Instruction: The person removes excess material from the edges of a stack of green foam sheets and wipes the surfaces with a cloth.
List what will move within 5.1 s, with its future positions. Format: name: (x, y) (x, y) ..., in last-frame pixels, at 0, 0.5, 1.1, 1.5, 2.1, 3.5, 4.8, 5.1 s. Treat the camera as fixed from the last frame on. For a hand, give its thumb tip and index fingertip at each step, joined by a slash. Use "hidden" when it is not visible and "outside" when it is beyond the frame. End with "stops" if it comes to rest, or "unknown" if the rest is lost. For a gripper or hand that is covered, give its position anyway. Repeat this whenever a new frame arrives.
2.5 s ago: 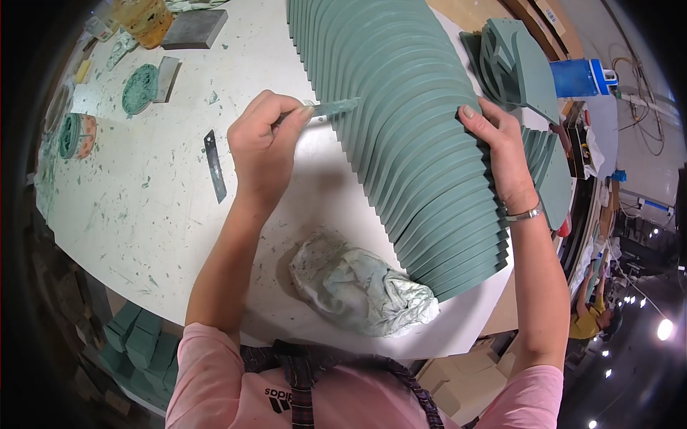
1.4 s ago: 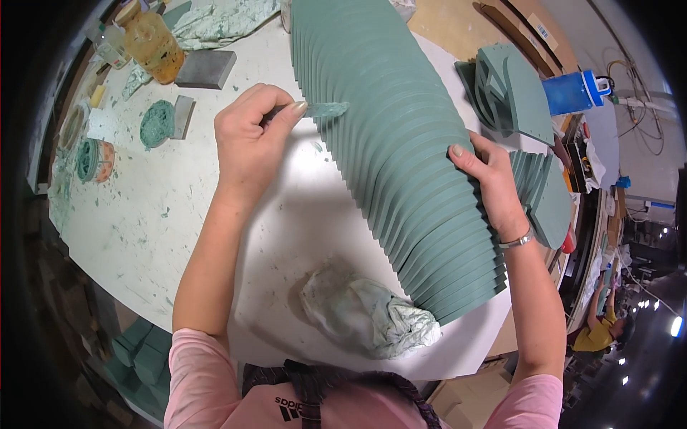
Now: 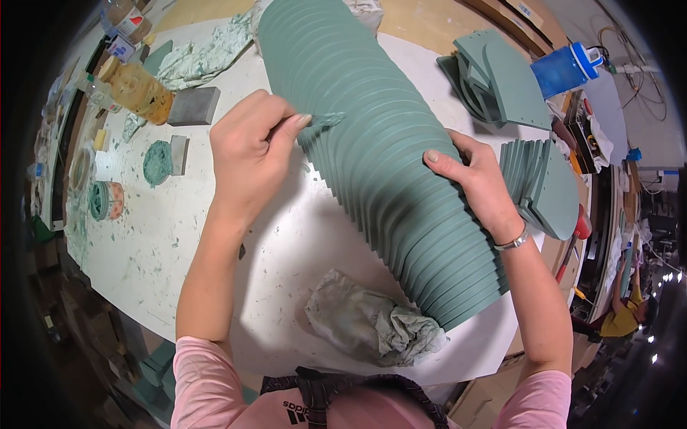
putty-covered scraper blade: (322, 120) (325, 110) (301, 95) (302, 87) (308, 85) (298, 94) (287, 111) (287, 109)
left hand: (298, 116)/(286, 123) (303, 106)/(291, 113) (278, 89)/(266, 99) (281, 83)/(269, 91) (285, 84)/(277, 90) (277, 92)/(265, 97) (264, 110)/(256, 113) (263, 106)/(256, 111)

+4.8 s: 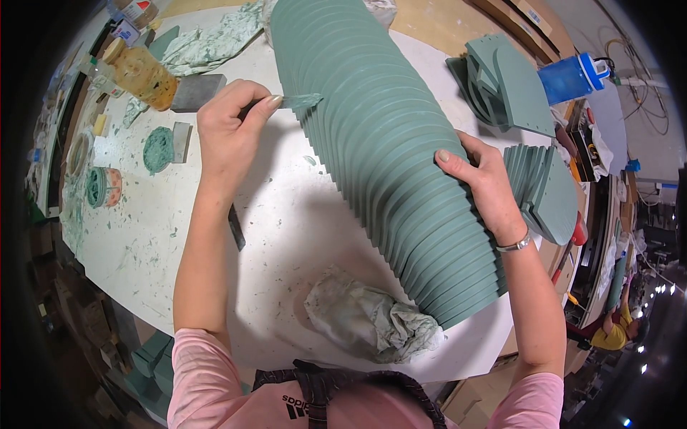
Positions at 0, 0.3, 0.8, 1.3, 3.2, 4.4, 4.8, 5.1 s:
putty-covered scraper blade: (297, 102) (297, 100) (297, 101) (294, 101) (293, 106) (296, 122) (304, 123) (300, 127)
left hand: (274, 100)/(266, 103) (273, 96)/(265, 100) (275, 97)/(268, 106) (271, 102)/(263, 106) (274, 110)/(270, 114) (277, 122)/(275, 126) (283, 124)/(281, 129) (282, 129)/(280, 134)

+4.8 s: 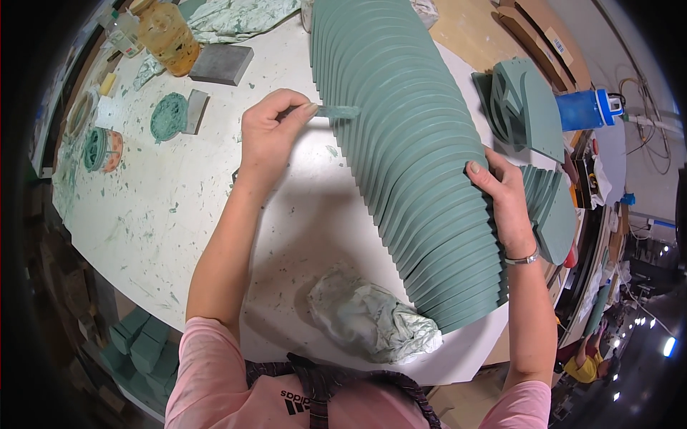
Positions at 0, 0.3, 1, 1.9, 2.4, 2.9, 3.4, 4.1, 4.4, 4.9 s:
putty-covered scraper blade: (334, 112) (330, 116) (327, 118) (329, 116) (323, 102) (290, 114) (340, 72) (355, 39) (403, 60) (414, 70)
left hand: (313, 109)/(309, 114) (311, 114)/(308, 119) (307, 115)/(302, 120) (307, 112)/(302, 117) (301, 105)/(296, 109) (265, 111)/(263, 123) (321, 61)/(310, 71) (338, 26)/(325, 35) (390, 44)/(375, 46) (403, 54)/(387, 54)

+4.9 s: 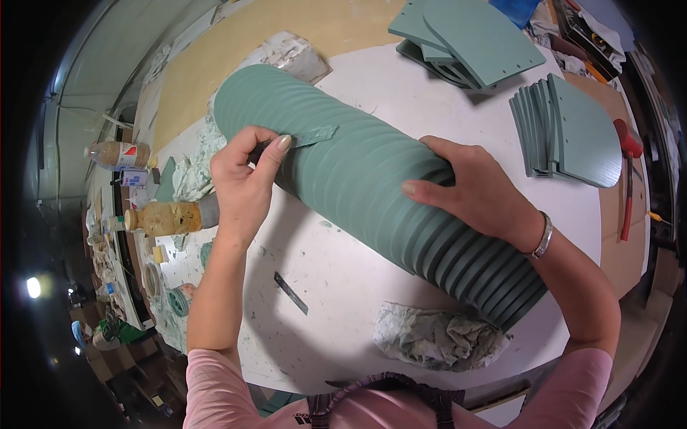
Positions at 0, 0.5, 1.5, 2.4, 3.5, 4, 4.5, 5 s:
putty-covered scraper blade: (308, 137) (308, 141) (287, 158) (286, 124) (298, 112) (290, 119) (282, 126) (310, 108)
left hand: (286, 139)/(279, 148) (282, 144)/(273, 151) (267, 166)/(261, 173) (263, 129)/(259, 139) (279, 118)/(273, 127) (272, 122)/(266, 132) (263, 129)/(260, 139) (291, 111)/(280, 116)

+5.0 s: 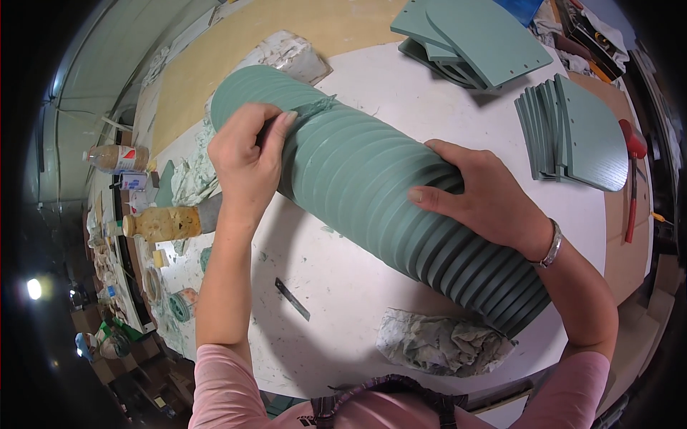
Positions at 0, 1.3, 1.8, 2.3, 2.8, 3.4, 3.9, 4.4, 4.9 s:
putty-covered scraper blade: (309, 109) (268, 99) (151, 216) (160, 316) (194, 261) (281, 184) (295, 170) (267, 177) (271, 167)
left hand: (289, 114)/(278, 118) (252, 108)/(242, 116) (143, 228)/(146, 231) (159, 326)/(164, 329) (186, 275)/(192, 276) (262, 188)/(255, 199) (274, 169)/(260, 177) (247, 181)/(242, 191) (249, 169)/(245, 181)
right hand: (416, 194)/(434, 164) (416, 192)/(434, 166) (424, 186)/(427, 159) (428, 173)/(433, 145) (425, 177)/(428, 156) (419, 188)/(424, 160) stops

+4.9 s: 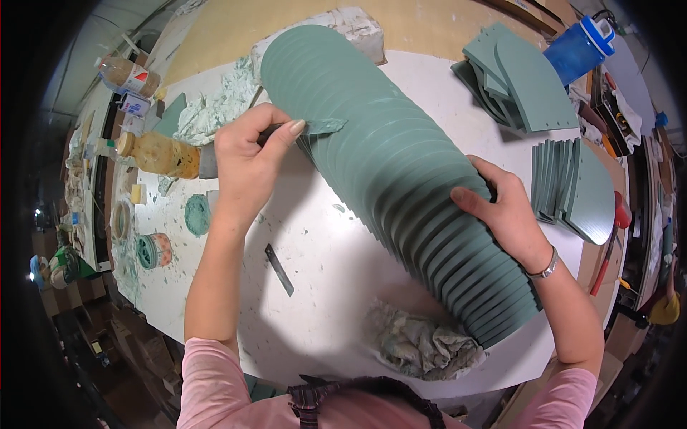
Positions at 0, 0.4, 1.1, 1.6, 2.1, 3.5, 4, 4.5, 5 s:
putty-covered scraper blade: (320, 127) (329, 106) (333, 104) (342, 99) (315, 111) (313, 127) (313, 122) stops
left hand: (297, 120)/(286, 131) (311, 105)/(301, 116) (315, 104)/(307, 114) (321, 100)/(316, 108) (290, 112)/(293, 114) (295, 120)/(281, 129) (294, 117)/(280, 128) (298, 113)/(286, 122) (294, 112)/(283, 123)

